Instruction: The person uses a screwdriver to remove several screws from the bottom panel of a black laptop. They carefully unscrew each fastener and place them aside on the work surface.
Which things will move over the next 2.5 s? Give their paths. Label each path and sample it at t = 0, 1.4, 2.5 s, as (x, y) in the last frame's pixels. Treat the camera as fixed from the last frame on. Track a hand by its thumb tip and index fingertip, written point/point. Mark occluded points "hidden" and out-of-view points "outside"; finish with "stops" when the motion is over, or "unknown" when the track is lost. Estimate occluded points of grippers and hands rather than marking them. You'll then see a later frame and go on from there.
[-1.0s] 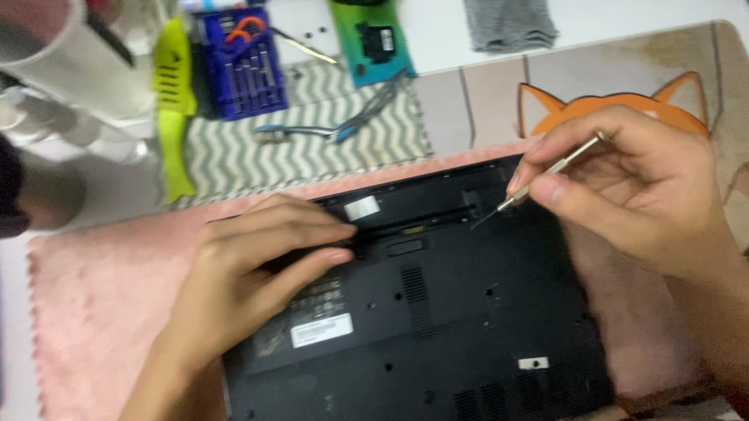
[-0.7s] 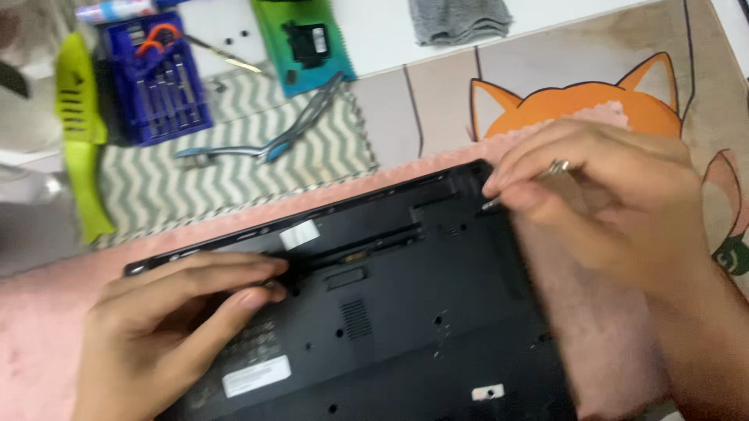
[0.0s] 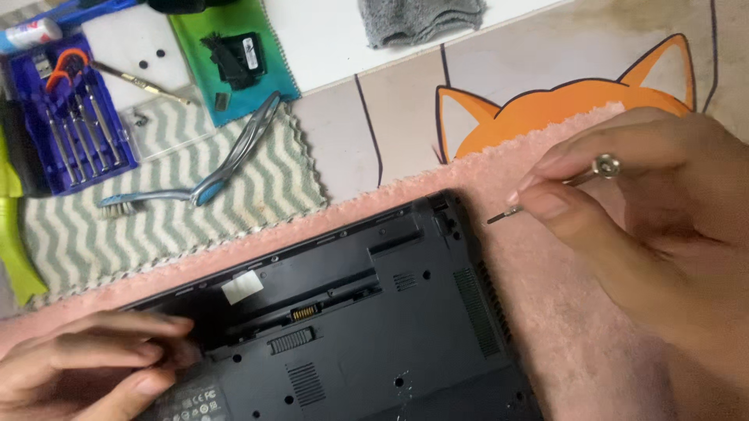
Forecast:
silver precision screwdriver: (562, 187) outside outside
left hand: (161, 369)/(149, 349) outside/(301, 419) outside
right hand: (541, 189)/(561, 164) outside outside

